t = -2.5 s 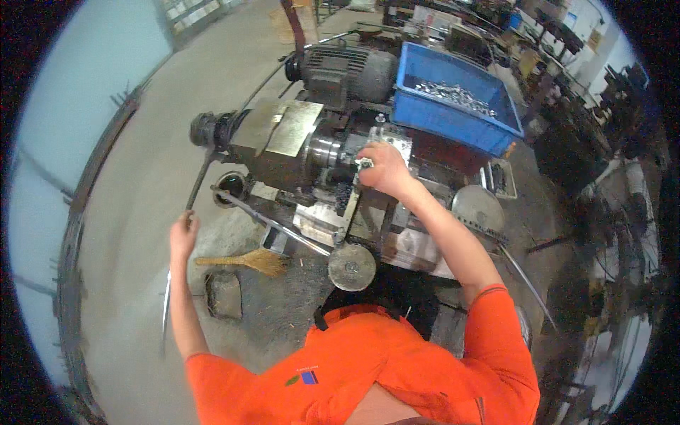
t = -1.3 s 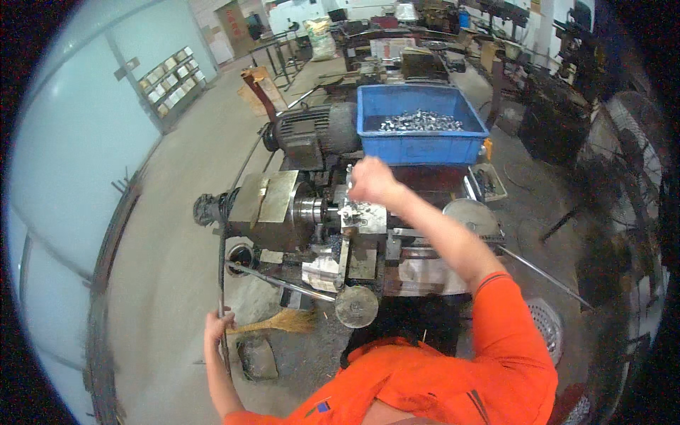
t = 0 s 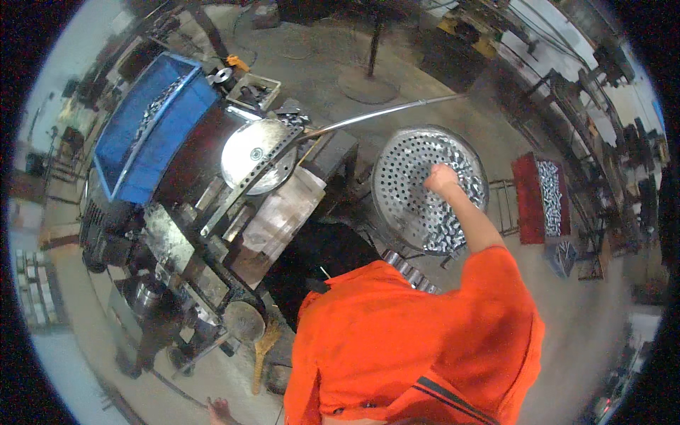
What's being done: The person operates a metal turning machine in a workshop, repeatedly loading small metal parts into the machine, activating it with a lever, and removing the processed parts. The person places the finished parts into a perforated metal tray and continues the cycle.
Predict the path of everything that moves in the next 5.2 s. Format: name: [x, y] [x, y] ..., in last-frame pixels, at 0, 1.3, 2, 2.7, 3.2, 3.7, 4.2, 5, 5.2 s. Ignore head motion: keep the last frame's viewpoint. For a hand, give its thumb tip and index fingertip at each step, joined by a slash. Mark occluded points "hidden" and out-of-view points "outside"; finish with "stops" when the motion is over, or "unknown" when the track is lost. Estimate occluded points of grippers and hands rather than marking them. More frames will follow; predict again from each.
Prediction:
long curved clamping lever: [186, 395] [207, 394] [215, 392] [209, 409] stops
steel carriage feed lever: [382, 112] [382, 112] [382, 112] [382, 112] [385, 114] [381, 141] [370, 190] [382, 105] [382, 105]
small shiny metal part: hidden [174, 255] [164, 266] [156, 275] stops
left hand: [203, 398]/[205, 393] [224, 400]/[219, 405] [238, 410]/[237, 413] [209, 383]/[206, 386] [228, 347]/[222, 348] [187, 358]/[196, 356] [188, 353]/[194, 351] [190, 359]/[199, 355] [226, 347]/[222, 352]
right hand: [431, 182]/[436, 175] [203, 251]/[189, 251] [158, 277]/[160, 266] [187, 267]/[177, 263] [350, 135]/[340, 118] [407, 158]/[412, 147] [390, 213]/[392, 210] [373, 126]/[371, 98] [372, 181]/[363, 156]

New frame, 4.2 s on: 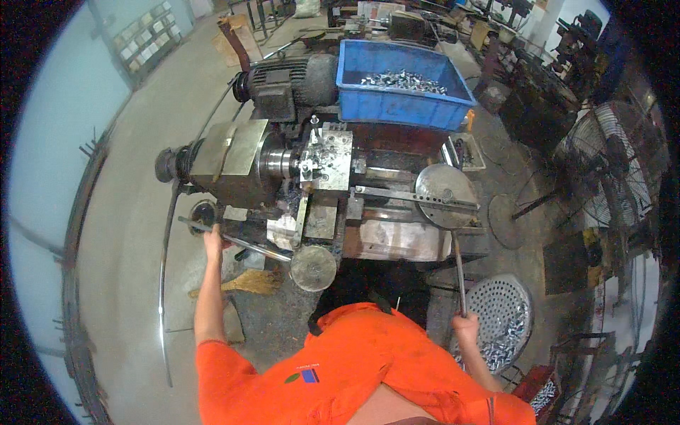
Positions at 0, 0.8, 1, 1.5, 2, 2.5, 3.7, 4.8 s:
long curved clamping lever: [163, 266] [163, 266] [163, 266] [163, 266] [163, 266] [160, 265] [181, 259] [185, 241]
steel carriage feed lever: [462, 292] [522, 253] stops
small shiny metal part: [296, 164] [296, 164] [296, 164] [296, 164] [296, 164] [296, 164] [344, 89] hidden
left hand: [217, 223]/[221, 228] [212, 227]/[219, 233] [241, 254]/[230, 252] [252, 263]/[245, 258] [184, 259]/[177, 251] [161, 278]/[154, 284] [192, 275]/[193, 274] [175, 259]/[177, 254]
right hand: [456, 318]/[458, 319] [502, 259]/[521, 242] [467, 289]/[480, 269] [465, 267]/[469, 253] [340, 163]/[331, 147] [309, 161]/[301, 139] [344, 118]/[343, 99] [503, 334]/[507, 332]

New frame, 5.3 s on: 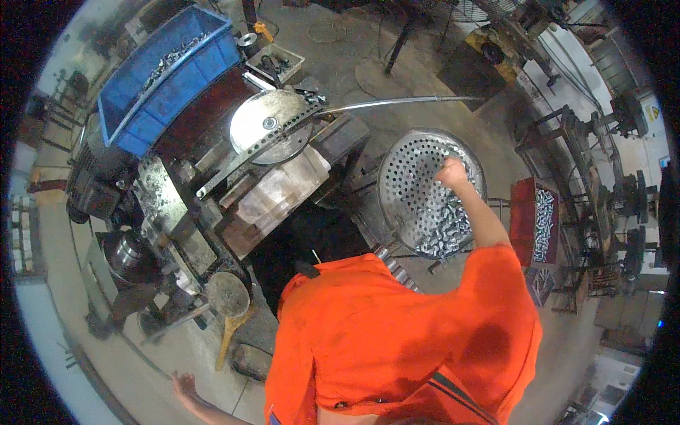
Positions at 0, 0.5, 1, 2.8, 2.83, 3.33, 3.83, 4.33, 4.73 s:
long curved clamping lever: [154, 363] [154, 363] [169, 378] [174, 387] stops
steel carriage feed lever: [398, 101] [398, 101] [398, 101] [398, 101] [398, 101] [401, 103] [386, 158] [370, 183] [384, 147]
sliding steel tool block: [161, 194] [161, 194] [161, 194] [161, 194] [161, 194] [161, 194] [156, 204] [155, 203] [151, 209]
small shiny metal part: hidden hidden [389, 137] [142, 234] stops
left hand: [171, 375]/[175, 371] [175, 378]/[183, 377] [177, 374]/[180, 370] [182, 349]/[179, 352] [193, 335]/[190, 338] [191, 332]/[184, 329] [156, 324]/[166, 324] [158, 323]/[170, 325] [160, 325]/[172, 326]
right hand: [442, 173]/[444, 165] [440, 172]/[447, 170] [393, 149]/[389, 143] [185, 200]/[169, 194] [198, 188]/[181, 183] [390, 108]/[383, 91] [406, 177]/[410, 172] [391, 212]/[391, 207] [410, 161]/[413, 149]

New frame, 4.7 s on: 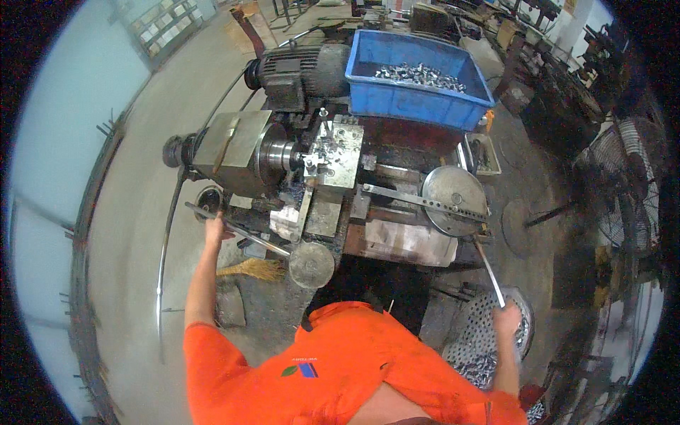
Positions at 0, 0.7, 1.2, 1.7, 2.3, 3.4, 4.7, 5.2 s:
long curved clamping lever: [164, 250] [164, 250] [164, 250] [173, 240] [160, 245] [187, 226] stops
steel carriage feed lever: [494, 285] [534, 268] stops
small shiny metal part: [302, 157] [302, 157] [302, 157] [302, 157] hidden [402, 54] hidden hidden
left hand: [221, 210]/[227, 220] [256, 239]/[246, 243] [259, 251]/[250, 245] [170, 241]/[162, 233] [157, 254]/[153, 260] [198, 247]/[199, 243] [183, 236]/[187, 234] [184, 232]/[188, 232]
right hand: [498, 310]/[506, 303] [463, 300]/[469, 288] [471, 260]/[474, 248] [340, 154]/[334, 139] [304, 158]/[307, 154] [397, 101]/[395, 76] [491, 353]/[498, 352] [502, 347]/[499, 349]

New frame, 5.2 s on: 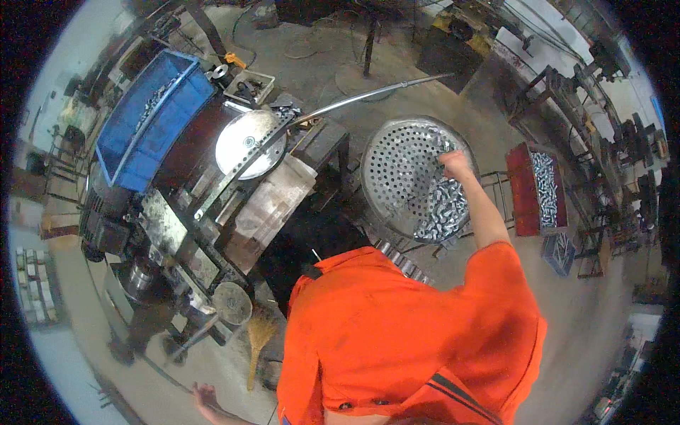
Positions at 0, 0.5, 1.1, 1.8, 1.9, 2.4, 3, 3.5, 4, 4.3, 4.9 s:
long curved clamping lever: [170, 377] [170, 377] [170, 377] [170, 377] [180, 391] [187, 394] [200, 399] [190, 409] [196, 407] stops
steel carriage feed lever: [374, 92] [374, 92] [374, 92] [374, 92] [374, 92] [374, 92] [374, 92] [374, 92] [374, 92] [367, 95] [361, 155]
small shiny metal part: hidden hidden [426, 163] [427, 155] [416, 160] [164, 244] hidden hidden [157, 256] stops
left hand: [190, 386]/[193, 382] [195, 392]/[197, 388] [197, 393]/[198, 388] [197, 391]/[199, 386] [197, 388]/[200, 385] [210, 387]/[207, 391] [225, 397]/[225, 402] [211, 424]/[210, 424] [232, 337]/[227, 338] [220, 342]/[215, 342] [179, 342]/[186, 340]
right hand: [441, 162]/[442, 165] [435, 169]/[439, 163] [428, 166]/[429, 164] [419, 155]/[423, 160] [411, 154]/[411, 157] [169, 251]/[159, 253] [154, 258]/[155, 252] [152, 263]/[155, 252] [234, 180]/[225, 172] [338, 110]/[328, 94] [381, 170]/[387, 165]

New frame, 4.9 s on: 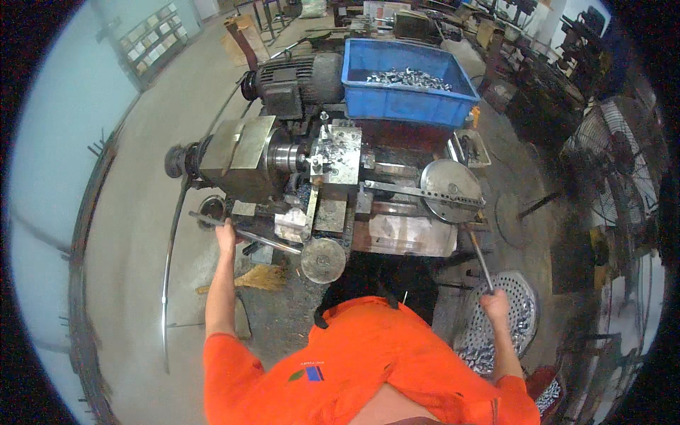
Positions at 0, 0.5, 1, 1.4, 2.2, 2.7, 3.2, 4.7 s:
long curved clamping lever: [168, 260] [168, 260] [168, 260] [168, 260] [168, 260] [177, 270] [172, 270] [183, 237]
steel carriage feed lever: [487, 274] [470, 278] [511, 250] [523, 245] stops
left hand: [228, 216]/[234, 221] [230, 217]/[234, 226] [231, 216]/[234, 220] [253, 248]/[244, 249] [254, 261]/[248, 256] [180, 285]/[174, 288] [173, 282]/[170, 287] [190, 262]/[192, 264]
right hand: [485, 297]/[490, 297] [463, 305]/[466, 306] [519, 264]/[525, 260] [493, 268]/[510, 249] [450, 202]/[449, 188] [307, 167]/[309, 163] [304, 172]/[306, 166] [470, 269]/[471, 257]

